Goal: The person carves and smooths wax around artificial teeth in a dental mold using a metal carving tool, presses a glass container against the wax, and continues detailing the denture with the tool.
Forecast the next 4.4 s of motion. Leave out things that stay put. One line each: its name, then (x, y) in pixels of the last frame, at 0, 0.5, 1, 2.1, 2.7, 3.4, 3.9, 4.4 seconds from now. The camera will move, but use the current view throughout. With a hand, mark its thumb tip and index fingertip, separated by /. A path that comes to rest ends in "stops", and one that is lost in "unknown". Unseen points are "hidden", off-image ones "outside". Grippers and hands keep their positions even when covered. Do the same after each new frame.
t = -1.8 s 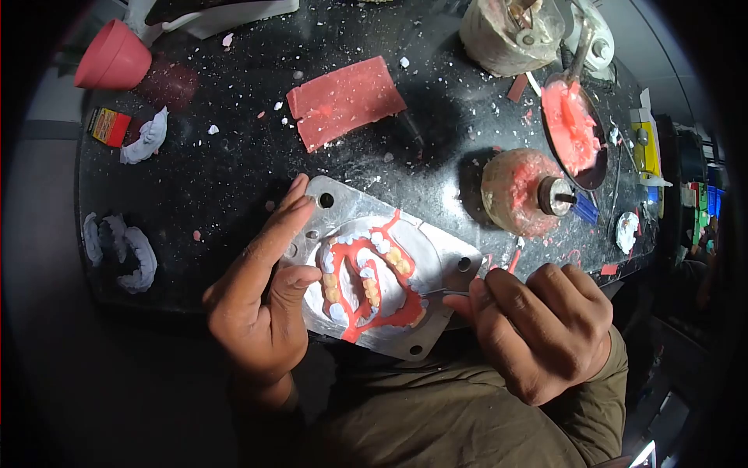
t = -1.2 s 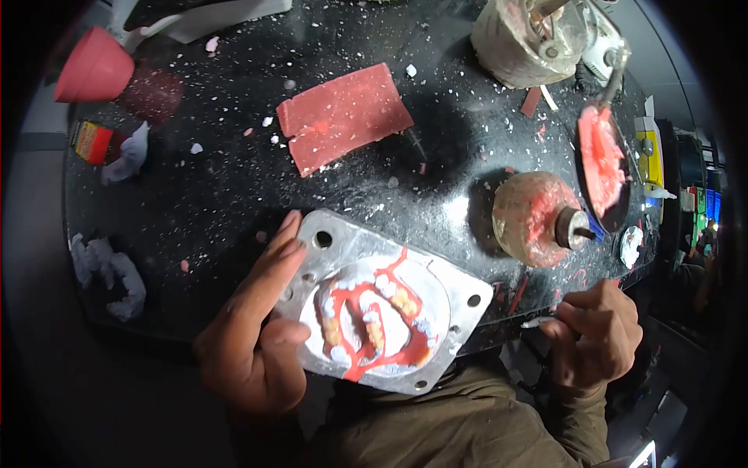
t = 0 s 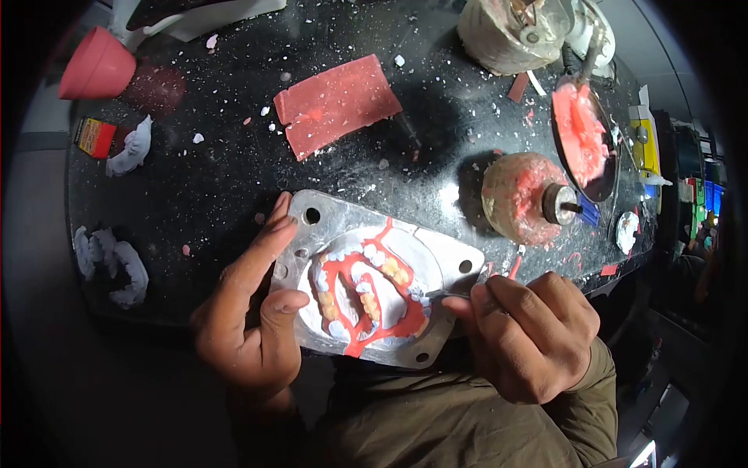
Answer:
metal dental flask with wax denture: (372, 283) (372, 288) (373, 285) (372, 270) (366, 269) (371, 277) (371, 267) (354, 267)
thin metal carving tool: (470, 295) (474, 301) (471, 298) (503, 289) (474, 291) (472, 294) (482, 284) (580, 291)
left hand: (295, 283)/(281, 227) (302, 283)/(283, 223) (305, 283)/(284, 223) (298, 306)/(283, 229) (297, 295)/(285, 229) (297, 286)/(282, 228) (294, 306)/(280, 235) (300, 300)/(275, 234)
right hand: (460, 297)/(490, 303) (472, 309)/(493, 302) (469, 301)/(492, 300) (492, 294)/(516, 284) (462, 297)/(486, 282) (467, 297)/(492, 287) (462, 294)/(493, 278) (533, 313)/(591, 281)

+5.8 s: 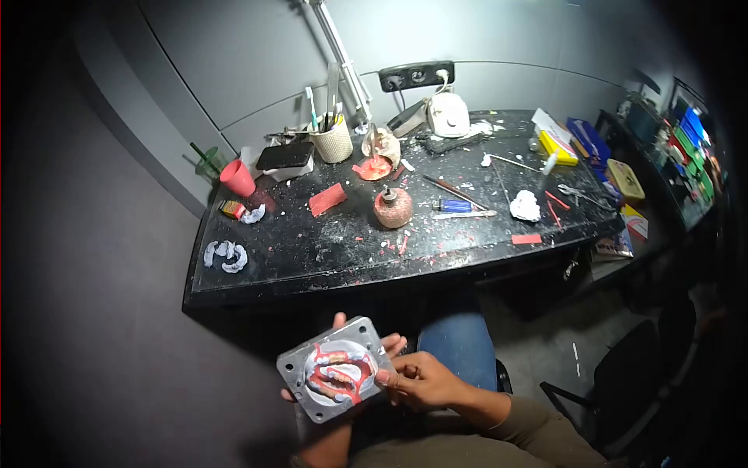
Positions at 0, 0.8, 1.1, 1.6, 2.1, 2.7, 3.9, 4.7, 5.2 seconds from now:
metal dental flask with wax denture: (337, 370) (298, 314) (261, 232) (169, 128) (166, 125) (189, 145) (236, 92) (285, 95) (297, 89)
thin metal carving tool: (392, 371) hidden hidden (536, 189) outside (279, 439) (405, 200) stops
flat steel wax knife: (465, 214) (465, 214) (465, 214) (465, 214) (465, 214) hidden (456, 221) (494, 201) (464, 90)
left hand: (274, 370)/(342, 318) (240, 283)/(286, 259) (232, 201)/(286, 199) (143, 118)/(214, 131) (139, 104)/(215, 130) (179, 115)/(234, 153) (228, 53)/(287, 122) (270, 67)/(337, 110) (282, 65)/(342, 102)
right hand: (377, 373)/(379, 389) (507, 193)/(511, 189) (496, 198)/(516, 193) (538, 224)/(543, 228) outside (299, 441)/(296, 441) (472, 220)/(467, 216) (494, 204)/(493, 201) (443, 84)/(441, 106)

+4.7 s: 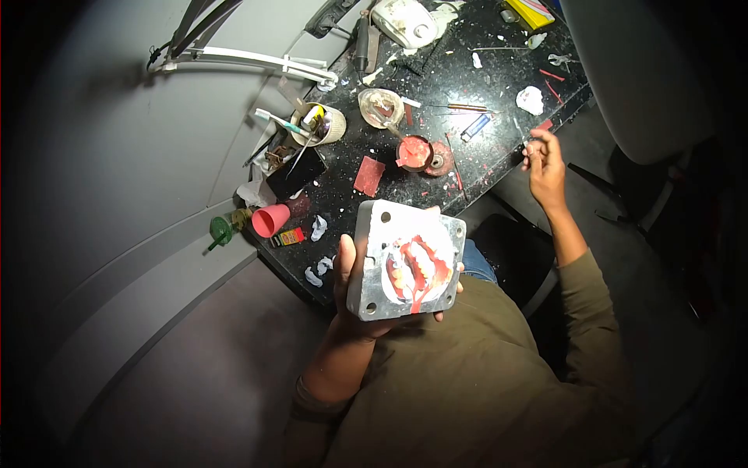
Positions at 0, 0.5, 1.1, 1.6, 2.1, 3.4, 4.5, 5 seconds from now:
metal dental flask with wax denture: (409, 262) (410, 249) (418, 274) (416, 279) (417, 278) (404, 304) (408, 300) (408, 298)
flat steel wax knife: (525, 140) (557, 223) (502, 265) (511, 280) (513, 268) (544, 249) (506, 283) (509, 275)
left hand: (324, 230)/(429, 213) (334, 217)/(431, 206) (338, 229)/(432, 222) (348, 239)/(435, 239) (341, 239)/(430, 233) (380, 266)/(467, 278) (380, 267)/(450, 274) unknown
right hand: (527, 145)/(524, 140) (541, 215)/(529, 201) (484, 281)/(481, 260) (459, 284)/(462, 268) (460, 276)/(462, 259) (509, 269)/(512, 246) (460, 287)/(458, 269) (460, 289)/(456, 266)

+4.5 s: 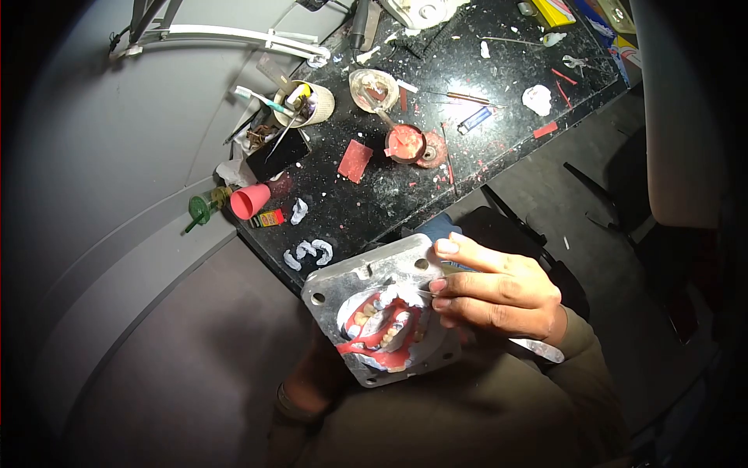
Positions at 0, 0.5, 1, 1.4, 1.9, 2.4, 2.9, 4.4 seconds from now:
metal dental flask with wax denture: (383, 314) (385, 309) (386, 304) (365, 306) (344, 310) (338, 298) (357, 313) (524, 448)
thin metal carving tool: (448, 156) (448, 156) (448, 156) (448, 156) (449, 146) (475, 166) hidden hidden
flat steel wax knife: (491, 323) (496, 315) (547, 150) (499, 122) (485, 104) (485, 104) (485, 104) hidden
black padded chair: (505, 232) (505, 232) (505, 232) (505, 232) (505, 232) (505, 232) (505, 232) (542, 369)
right hand: (440, 313)/(440, 297) (440, 315)/(438, 293) (528, 138)/(514, 145) (486, 120)/(489, 139) (447, 138)/(451, 133) (467, 153)/(472, 152) (447, 325)/(467, 339) (522, 352)/(522, 345)

